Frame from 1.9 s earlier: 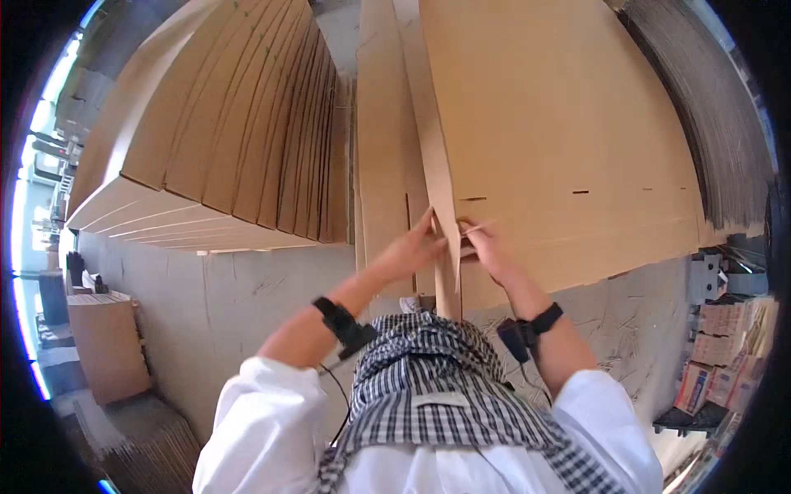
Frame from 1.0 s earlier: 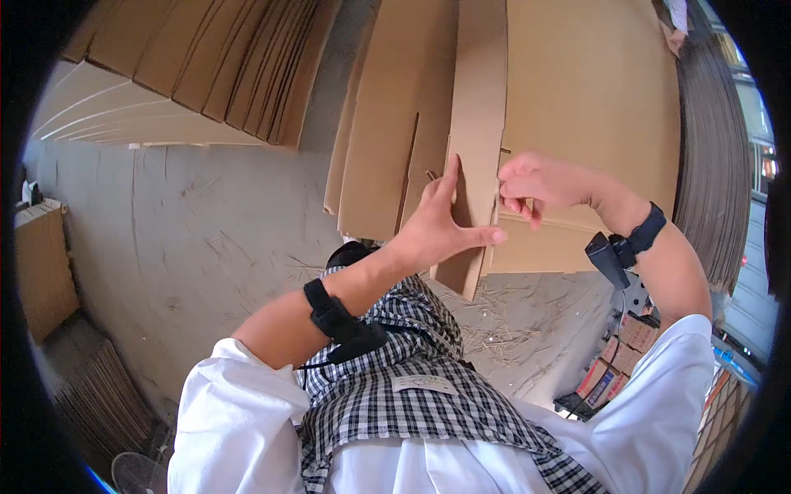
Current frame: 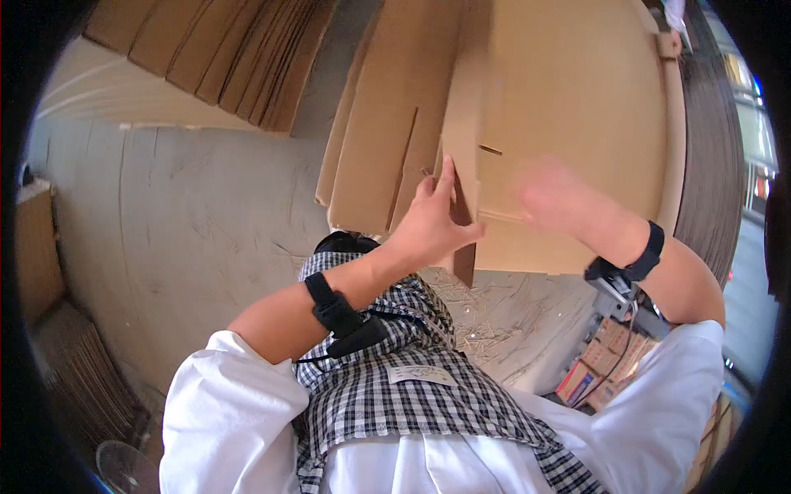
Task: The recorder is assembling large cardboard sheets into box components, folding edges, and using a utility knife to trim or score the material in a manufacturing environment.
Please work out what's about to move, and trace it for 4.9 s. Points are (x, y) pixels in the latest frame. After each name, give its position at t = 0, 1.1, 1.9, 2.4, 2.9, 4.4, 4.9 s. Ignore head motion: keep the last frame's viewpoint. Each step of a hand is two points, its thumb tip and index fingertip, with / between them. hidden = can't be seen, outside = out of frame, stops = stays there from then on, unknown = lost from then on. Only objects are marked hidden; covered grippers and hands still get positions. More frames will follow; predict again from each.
large brown cardboard tray blank: (575, 80) (613, 73) outside outside (597, 22) (640, 23) (664, 71)
left hand: (483, 233)/(437, 158) (174, 66)/(157, 62) (275, 50)/(243, 17) (247, 32)/(242, 18) (437, 71)/(424, 48) (477, 40)/(470, 7) (466, 116)/(475, 81)
right hand: (522, 208)/(524, 202) (656, 258)/(650, 258) (634, 163)/(646, 162) (424, 228)/(434, 184) (440, 282)/(411, 237) (479, 46)/(459, 62) (639, 204)/(647, 170)

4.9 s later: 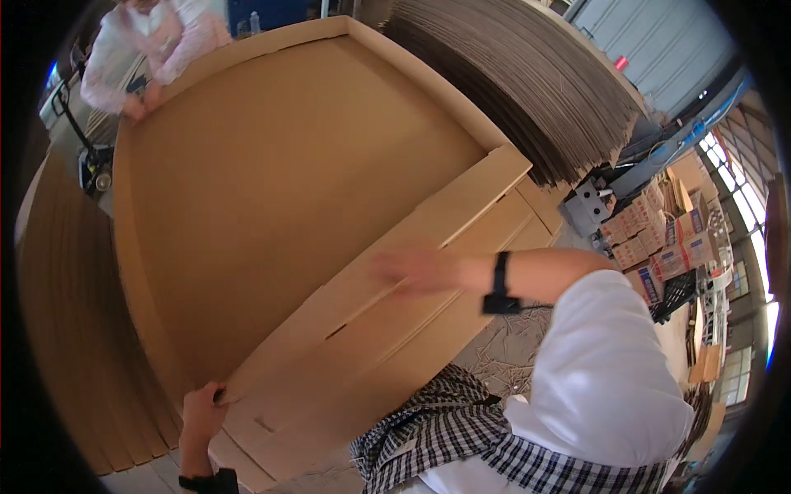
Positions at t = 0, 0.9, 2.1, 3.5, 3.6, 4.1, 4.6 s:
large brown cardboard tray blank: (290, 179) (399, 120) (290, 202) (166, 265) (160, 251) (139, 262) (143, 257)
left hand: (227, 409)/(219, 384) (474, 188)/(454, 195) (336, 297)/(340, 287) (160, 411)/(125, 389) (160, 411)/(125, 388) (160, 394)/(124, 366) (173, 400)/(135, 370)
right hand: (392, 298)/(371, 263) (465, 232)/(455, 211) (473, 213)/(451, 209) (289, 342)/(275, 315) (288, 340)/(274, 313) (169, 390)/(173, 369) (183, 399)/(180, 373)

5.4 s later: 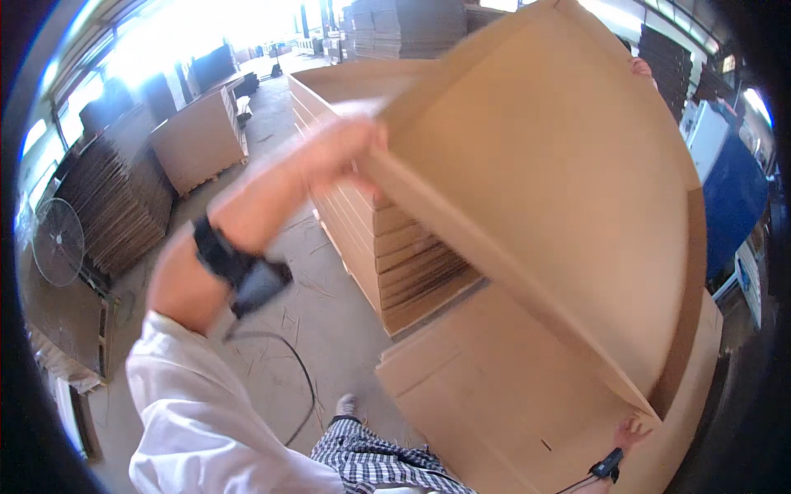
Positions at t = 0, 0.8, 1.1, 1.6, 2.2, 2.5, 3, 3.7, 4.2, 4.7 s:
large brown cardboard tray blank: (569, 185) (411, 55) (382, 54) (370, 73) (379, 76) (378, 77) (408, 109) (449, 68) stops
left hand: (382, 137)/(391, 144) (274, 37)/(288, 42) (295, 37)/(301, 37) (314, 73)/(321, 79) (305, 65)/(304, 75) (298, 73)/(304, 75) unknown
right hand: (653, 425)/(643, 412) (648, 296)/(661, 286) (479, 131)/(521, 119) (460, 96)/(482, 133) (438, 120)/(458, 142) (399, 114)/(409, 127) (422, 140)/(432, 149) (309, 273)/(323, 282) (294, 412)/(302, 422) outside

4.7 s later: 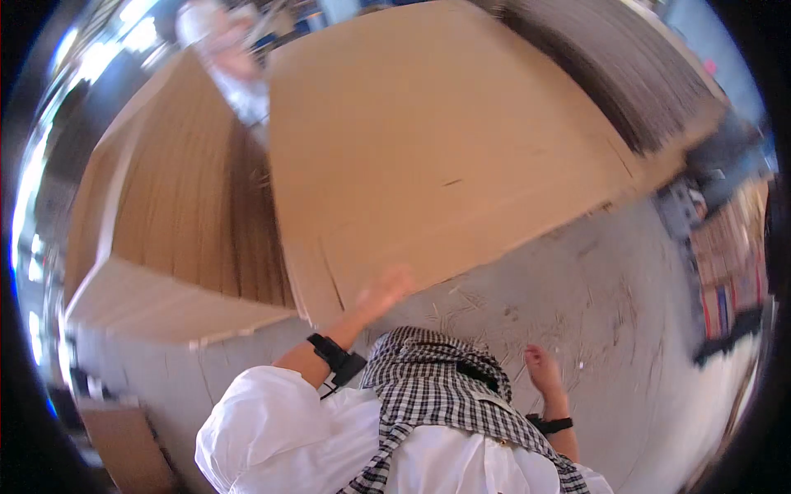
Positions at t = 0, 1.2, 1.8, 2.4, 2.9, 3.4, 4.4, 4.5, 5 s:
large brown cardboard tray blank: (414, 123) (390, 126) (346, 146) (338, 104) (386, 84) (482, 86) (466, 72) (479, 70) (460, 75)
left hand: (398, 291)/(397, 281) (285, 235)/(268, 246) (310, 225)/(282, 232) (315, 224)/(296, 225) (311, 235)/(296, 246) (302, 208)/(293, 218) (269, 249)/(262, 257) (273, 240)/(265, 248) (338, 207)/(313, 191)
right hand: (526, 353)/(528, 350) (371, 128)/(371, 125) (255, 132)/(258, 139) (302, 158)/(291, 158) (532, 128)/(533, 121) (626, 161)/(632, 163) (603, 122)/(609, 121) (611, 121)/(620, 121) (591, 124)/(596, 115)

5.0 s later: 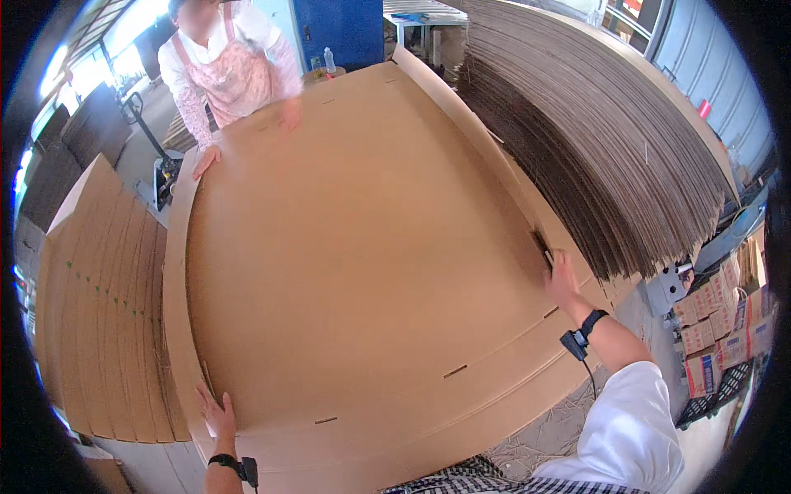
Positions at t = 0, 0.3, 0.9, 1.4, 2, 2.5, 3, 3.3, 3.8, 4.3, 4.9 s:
large brown cardboard tray blank: (352, 235) (333, 230) (336, 233) (357, 221) (363, 209) (362, 215) (411, 203) (428, 204) (430, 214) (428, 225) (433, 241)
left hand: (227, 399)/(202, 381) (228, 404)/(204, 391) (220, 396)/(200, 384) (213, 390)/(192, 387) (531, 194)/(524, 181) (521, 186)/(513, 197) (521, 177)/(515, 180) (556, 228)/(551, 223) (562, 227)/(560, 225) (574, 249)/(570, 243) (581, 248)/(570, 243)
right hand: (547, 274)/(557, 257) (514, 289)/(532, 256) (514, 284)/(534, 249) (528, 276)/(545, 246) (519, 159)/(506, 177) (458, 150)/(474, 146) (600, 206)/(607, 203) (581, 274)/(590, 276) (576, 259)/(586, 266) (584, 263)/(592, 262) (605, 285)/(606, 286)

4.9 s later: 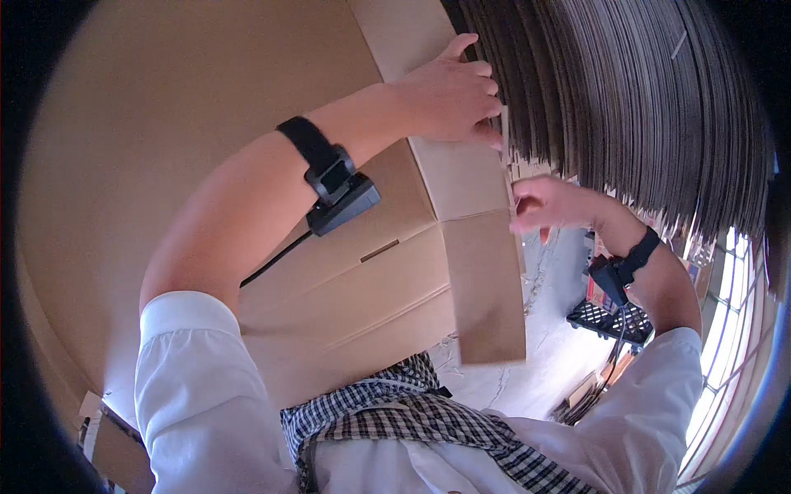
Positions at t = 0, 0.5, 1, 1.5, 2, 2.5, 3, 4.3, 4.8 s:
large brown cardboard tray blank: (173, 123) (187, 110) (194, 31) (160, 114) (113, 156) (188, 187) (269, 227) (132, 113) (120, 114)
left hand: (489, 140)/(471, 118) (483, 138)/(473, 127) (448, 106)/(449, 99) (412, 96)/(379, 73) (445, 176)/(421, 124) (498, 204)/(468, 167) (492, 262)/(469, 233) (475, 213)/(448, 189) (455, 188)/(436, 179)
right hand: (511, 225)/(514, 221) (492, 172)/(488, 180) (463, 155)/(447, 150) (540, 247)/(531, 238) unknown

